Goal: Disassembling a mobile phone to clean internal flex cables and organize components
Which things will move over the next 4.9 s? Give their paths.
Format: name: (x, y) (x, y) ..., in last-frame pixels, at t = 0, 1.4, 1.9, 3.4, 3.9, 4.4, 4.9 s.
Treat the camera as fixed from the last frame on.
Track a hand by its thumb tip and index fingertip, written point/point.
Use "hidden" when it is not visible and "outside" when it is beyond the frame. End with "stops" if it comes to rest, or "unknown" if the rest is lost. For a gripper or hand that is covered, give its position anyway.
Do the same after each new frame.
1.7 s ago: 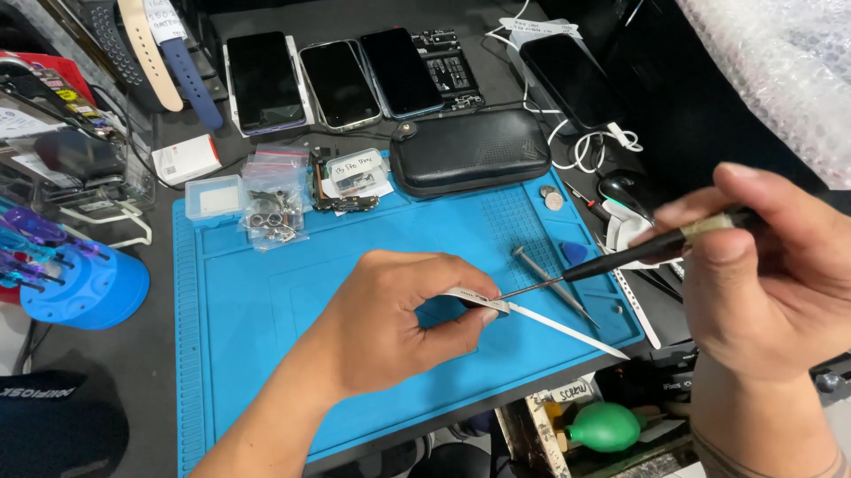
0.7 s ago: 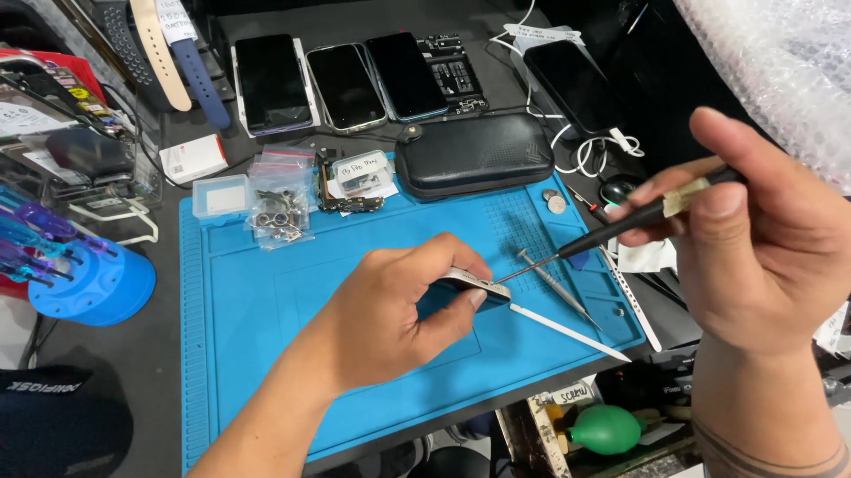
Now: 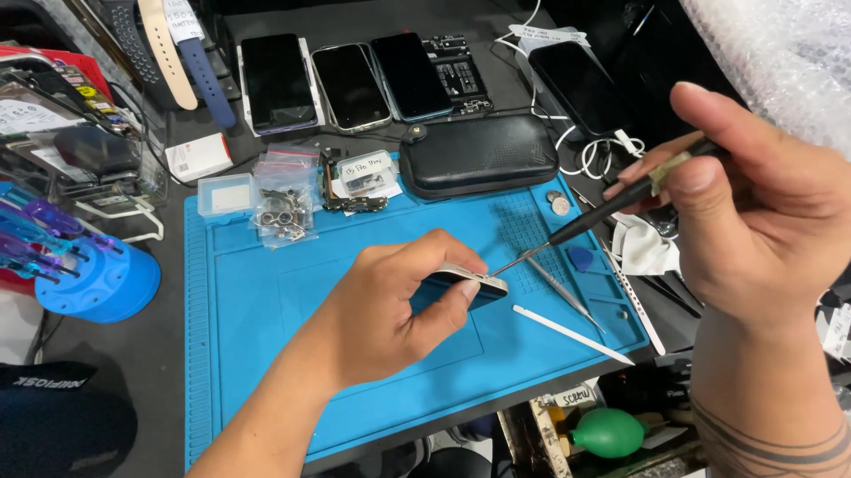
black screwdriver with taped handle: (622, 202) (611, 186) (614, 189) (606, 179) (609, 184) (608, 187) (614, 199)
right hand: (688, 163)/(688, 87) (660, 152)/(691, 45) (677, 153)/(673, 69) (609, 179)/(667, 48) (610, 182)/(690, 65) (599, 187)/(677, 86) (669, 179)/(704, 81)

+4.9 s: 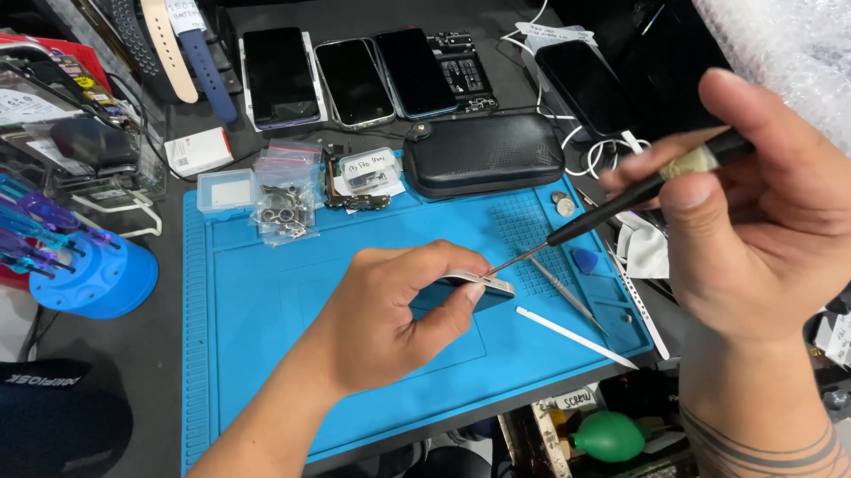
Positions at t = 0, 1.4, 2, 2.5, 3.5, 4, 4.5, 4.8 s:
right hand: (684, 180)/(723, 79) (700, 181)/(719, 87) (695, 168)/(701, 89) (678, 166)/(705, 75) (693, 178)/(702, 93) (668, 168)/(699, 60) (671, 191)/(708, 94) (676, 179)/(709, 62)

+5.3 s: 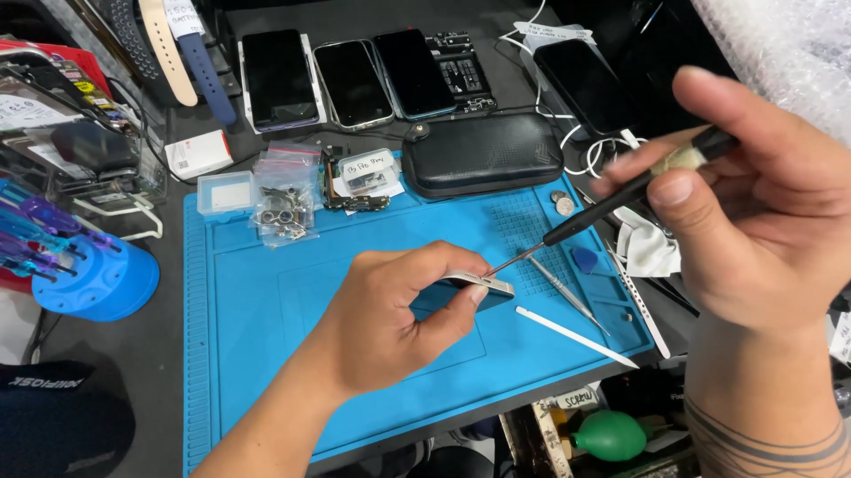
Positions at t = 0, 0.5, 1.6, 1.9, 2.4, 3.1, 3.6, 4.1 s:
silver-edged smartphone: (463, 292) (465, 293) (451, 287) (452, 285) (482, 321) (471, 293) (491, 320) (546, 114)
black screwdriver with taped handle: (620, 199) (622, 199) (685, 292) (685, 292) (685, 292) (685, 292) (685, 292) hidden
thin silver screwdriver: (565, 291) (565, 291) (557, 285) (680, 318) hidden hidden (670, 321) hidden
left hand: (480, 294)/(488, 279) (483, 295)/(489, 278) (468, 284)/(477, 267) (463, 285)/(480, 263) (500, 330)/(488, 325) (438, 348)/(453, 255) (456, 357)/(470, 271) (401, 270)/(392, 203)
right hand: (662, 177)/(691, 73) (664, 182)/(692, 84) (565, 294)/(568, 287) (686, 335)/(685, 333) (556, 374)/(549, 279) (518, 301)/(519, 225) (501, 360)/(495, 273) (538, 160)/(582, 124)

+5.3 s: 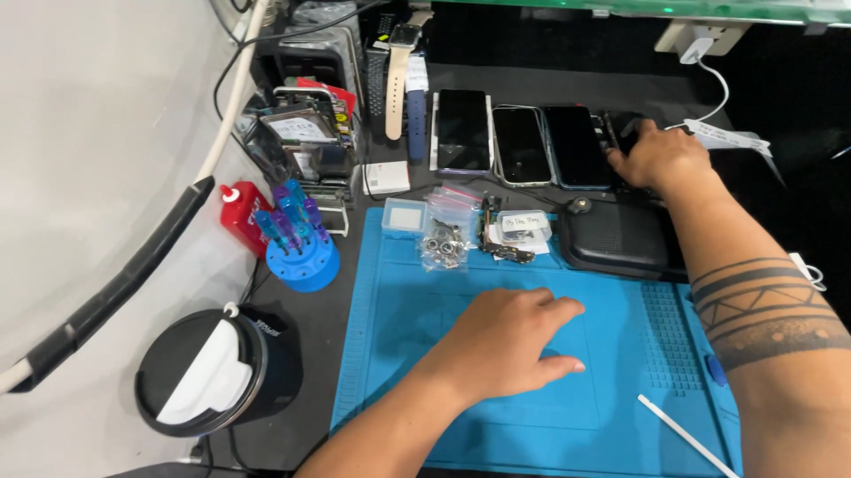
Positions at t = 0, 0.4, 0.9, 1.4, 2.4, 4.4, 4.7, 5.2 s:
left hand: (578, 369)/(578, 313) (570, 358)/(566, 307) (556, 367)/(533, 335) unknown
right hand: (606, 152)/(647, 136) (603, 145)/(650, 134) (615, 146)/(656, 142) outside/(396, 397) unknown

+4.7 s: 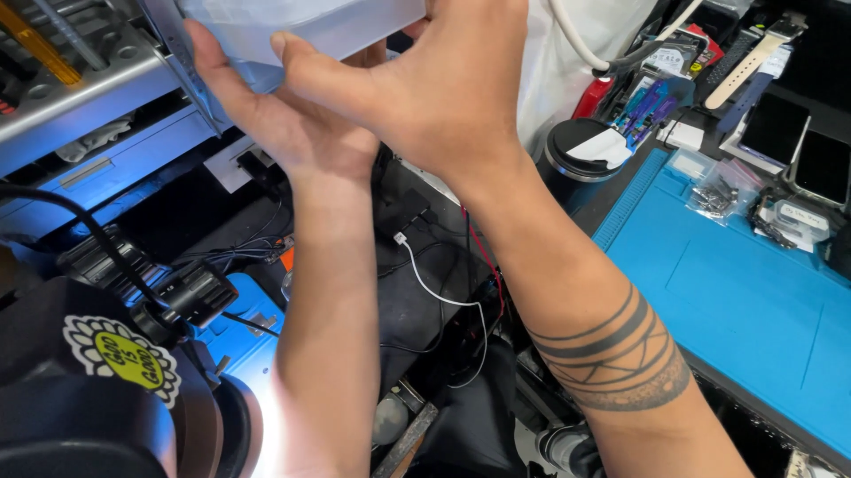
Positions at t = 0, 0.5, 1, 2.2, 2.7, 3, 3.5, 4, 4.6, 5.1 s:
clear plastic compartment box: (312, 24) (344, 51) (372, 82) (812, 308) (805, 305) outside outside (848, 296) (829, 293) (848, 281)
right hand: (297, 43)/(370, 25) (369, 101)/(421, 11) (422, 137)/(478, 32) (834, 377)/outside (842, 393)/outside outside (838, 326)/(830, 319) (825, 338)/(817, 329) outside outside

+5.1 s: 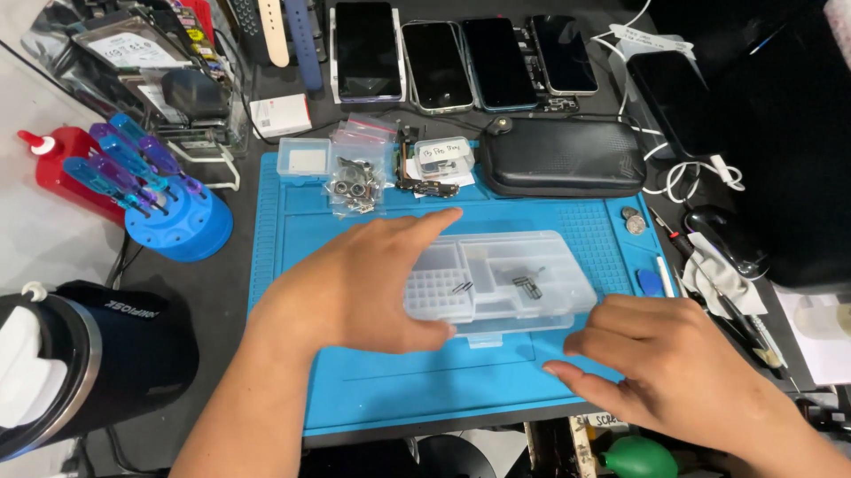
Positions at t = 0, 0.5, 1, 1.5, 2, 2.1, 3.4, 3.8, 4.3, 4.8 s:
clear plastic compartment box: (492, 283) (483, 276) (476, 275) (481, 281) (483, 281) (483, 283) (459, 250) (432, 228) (337, 256) (512, 304)
pink-edged smartphone: hidden (473, 295) (465, 285) (465, 278) (565, 376) (573, 389) (563, 372) (544, 350) (497, 311) hidden
left hand: (444, 336)/(454, 213) (458, 284)/(453, 194) (456, 268)/(449, 198) (458, 268)/(456, 206) (455, 287)/(456, 221) (454, 293)/(455, 221) (380, 296)/(439, 188) (374, 302)/(391, 160) (335, 342)/(263, 196) (439, 382)/(473, 220)
right hand: (553, 369)/(576, 362) (510, 318)/(489, 261) (503, 308)/(493, 277) (522, 281)/(486, 264) (618, 404)/(609, 365) (623, 419)/(615, 378) (610, 399)/(563, 323) (581, 386)/(549, 307) (521, 361)/(508, 277) (554, 387)/(528, 230)

